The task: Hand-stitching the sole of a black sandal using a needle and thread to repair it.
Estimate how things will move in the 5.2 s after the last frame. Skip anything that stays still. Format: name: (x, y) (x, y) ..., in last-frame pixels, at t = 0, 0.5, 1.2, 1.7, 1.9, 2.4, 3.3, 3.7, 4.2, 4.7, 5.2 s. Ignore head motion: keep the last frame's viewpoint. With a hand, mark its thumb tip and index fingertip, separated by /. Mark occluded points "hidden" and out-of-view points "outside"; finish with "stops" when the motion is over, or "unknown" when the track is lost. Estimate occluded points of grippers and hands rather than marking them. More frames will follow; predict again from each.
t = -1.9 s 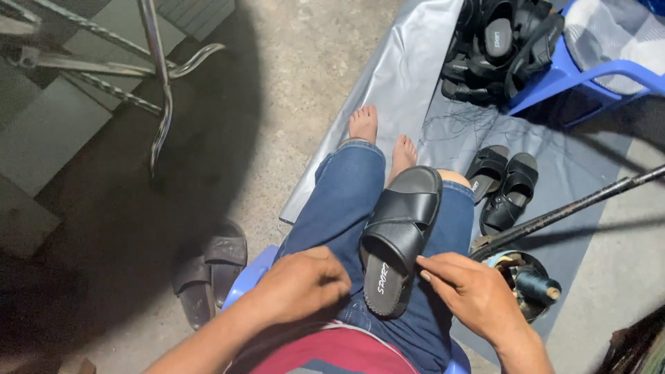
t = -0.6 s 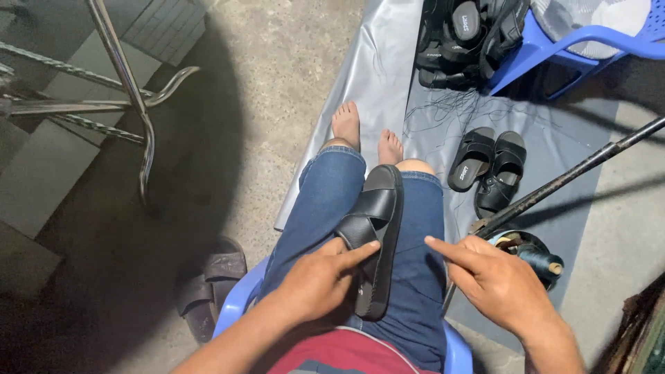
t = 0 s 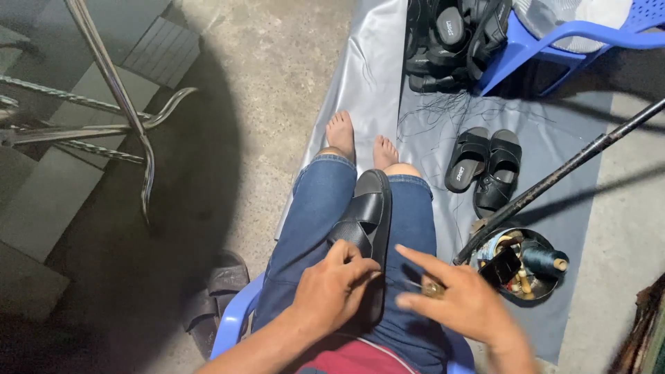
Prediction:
stitching awl needle: (430, 287) (395, 281) (469, 273) (410, 260) (410, 264) (414, 272) (374, 257) (375, 256) hidden hidden hidden
left hand: (373, 273)/(377, 266) (364, 291)/(369, 281) (341, 280)/(341, 268) (278, 306)/(286, 317) (335, 270)/(341, 258) (327, 274)/(346, 269) (364, 278)/(355, 275) (370, 277)/(365, 278) (337, 281)/(341, 274) (338, 266)/(339, 259) (346, 277)/(336, 272)
right hand: (402, 298)/(396, 253) (386, 281)/(386, 284) (457, 267)/(457, 246) (391, 260)/(391, 262) (390, 260)/(387, 259) (392, 270)/(386, 260) (403, 269)/(374, 254) (391, 270)/(377, 254) (380, 266)/(374, 255) (382, 264)/(375, 256) (415, 270)/(385, 251)

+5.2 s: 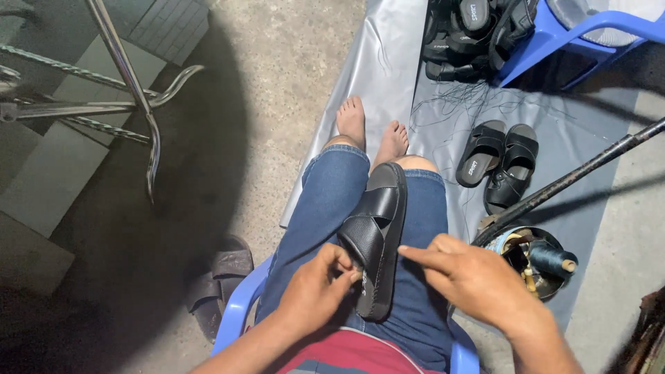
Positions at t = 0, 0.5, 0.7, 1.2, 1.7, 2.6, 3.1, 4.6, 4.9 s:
black cross-strap sandal: (375, 238) (377, 237) (378, 238) (377, 238) (378, 237) (378, 239) (379, 221) (379, 242) (376, 243)
stitching awl needle: hidden (387, 257) (386, 255) (386, 256) (386, 255) (386, 259) hidden hidden (408, 258)
left hand: (356, 275)/(345, 269) (366, 272)/(358, 259) (368, 270)/(358, 263) (370, 270)/(357, 264) (371, 271)/(358, 265) (359, 271)/(355, 266) (401, 283)/(400, 249) (348, 281)/(350, 262) (321, 311)/(332, 324)
right hand: (428, 272)/(397, 251) (413, 270)/(388, 256) (412, 268)/(387, 255) (415, 266)/(386, 256) (408, 270)/(388, 254) (396, 266)/(385, 254) (449, 281)/(414, 254) (430, 266)/(426, 245) (393, 257)/(392, 252)

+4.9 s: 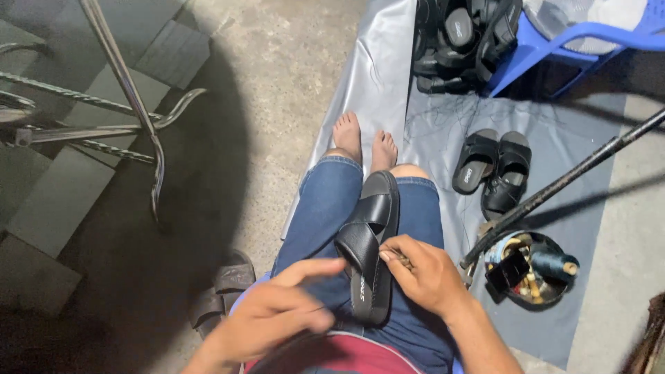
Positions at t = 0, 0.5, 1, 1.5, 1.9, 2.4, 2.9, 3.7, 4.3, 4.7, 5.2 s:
stitching awl needle: (402, 259) (412, 261) (421, 316) (389, 258) (384, 256) (383, 257) hidden hidden hidden hidden hidden
left hand: (315, 308)/(327, 321) (358, 275)/(353, 286) (246, 247)/(253, 255) (368, 283)/(360, 271) (366, 270)/(363, 275) (365, 271)/(359, 278) (374, 279)/(376, 279) (372, 278)/(373, 277) (341, 277)/(347, 280) (358, 265)/(342, 262) (334, 277)/(362, 250)
right hand: (387, 259)/(386, 254) (392, 258)/(388, 253) (402, 317)/(395, 303) (412, 270)/(389, 255) (412, 266)/(385, 256) (413, 266)/(384, 255) (398, 273)/(387, 252) (386, 263)/(382, 251) (392, 267)/(382, 254) (391, 270)/(382, 254) (443, 269)/(420, 237)

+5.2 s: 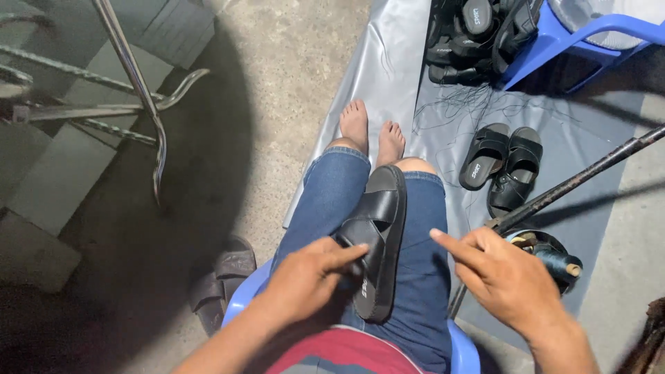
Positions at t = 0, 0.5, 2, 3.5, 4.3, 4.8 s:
black cross-strap sandal: (377, 240) (381, 225) (378, 241) stops
stitching awl needle: hidden hidden hidden (415, 275) (437, 292) (414, 279)
left hand: (335, 272)/(366, 246) (393, 267)/(400, 253) (342, 273)/(347, 258) (359, 267)/(360, 270) (376, 279)/(366, 264) (361, 267)/(363, 268)
right hand: (448, 269)/(426, 235) (446, 274)/(419, 240) (433, 263)/(442, 235) (395, 274)/(400, 260) (416, 280)/(403, 272) (398, 277)/(398, 266)

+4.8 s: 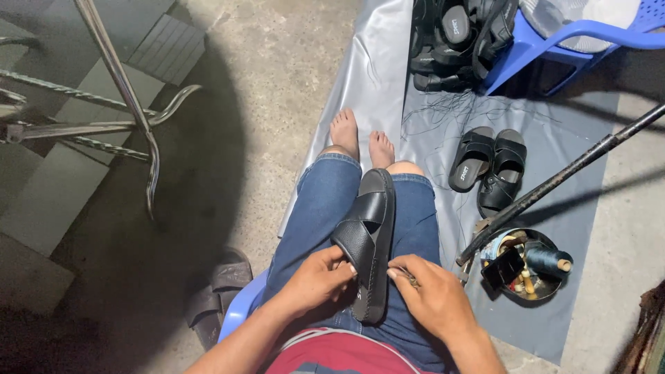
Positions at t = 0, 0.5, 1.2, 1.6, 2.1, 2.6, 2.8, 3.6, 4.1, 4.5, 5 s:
black cross-strap sandal: (367, 242) (367, 238) (369, 241) (369, 240) (368, 237) (369, 238) (369, 239) (369, 239) (369, 237) (370, 225) (372, 235)
stitching awl needle: (407, 276) (414, 268) (393, 258) (380, 252) (378, 251) hidden hidden hidden hidden (413, 253) (416, 266)
dark stitching thread: (412, 222) (404, 231) (410, 239) hidden hidden hidden hidden hidden (409, 250) (388, 251) (386, 266)
left hand: (356, 268)/(358, 270) (352, 262)/(366, 263) (268, 265)/(270, 244) (362, 274)/(359, 261) (369, 272)/(370, 277) (363, 278)/(364, 276) (319, 281)/(325, 280) (356, 268)/(346, 264) (365, 263)/(362, 239) (380, 255)/(382, 248) (374, 279)/(377, 271)
right hand: (392, 275)/(391, 265) (391, 261)/(387, 259) (432, 273)/(412, 250) (408, 264)/(380, 250) (402, 266)/(381, 249) (382, 260)/(382, 251) (388, 259)/(380, 250) (386, 259)/(380, 251) (449, 261)/(410, 236) (399, 259)/(390, 239) (399, 269)/(400, 270)

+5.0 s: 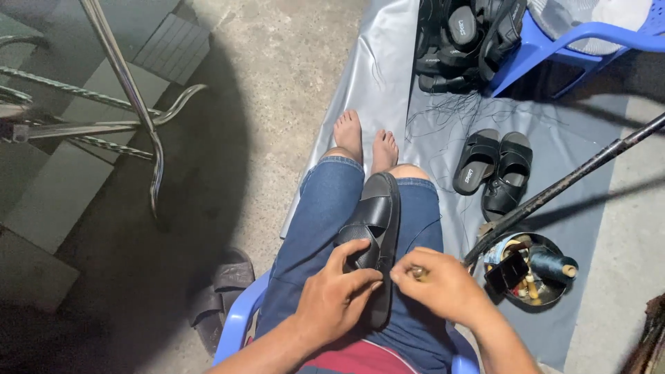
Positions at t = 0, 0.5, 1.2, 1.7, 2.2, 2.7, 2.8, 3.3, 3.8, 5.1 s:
stitching awl needle: (418, 272) (516, 257) (421, 266) (419, 264) (402, 258) (384, 251) (381, 252) (378, 254) (378, 252) hidden
dark stitching thread: (387, 272) (424, 253) (415, 224) (413, 231) hidden hidden hidden hidden hidden hidden
left hand: (375, 285)/(377, 277) (345, 283)/(342, 259) (343, 274)/(347, 261) (345, 281)/(351, 280) (302, 272)/(306, 251) (365, 262)/(366, 255) (363, 261)/(365, 256) (361, 261)/(356, 267) (362, 263)/(353, 276) (320, 280)/(322, 284)
right hand: (400, 275)/(401, 276) (511, 255)/(509, 238) (398, 262)/(389, 257) (397, 259)/(390, 251) (451, 293)/(447, 257) (408, 265)/(384, 251) (408, 265)/(382, 251) (408, 263)/(380, 252) (398, 271)/(381, 251) (393, 260)/(384, 252)

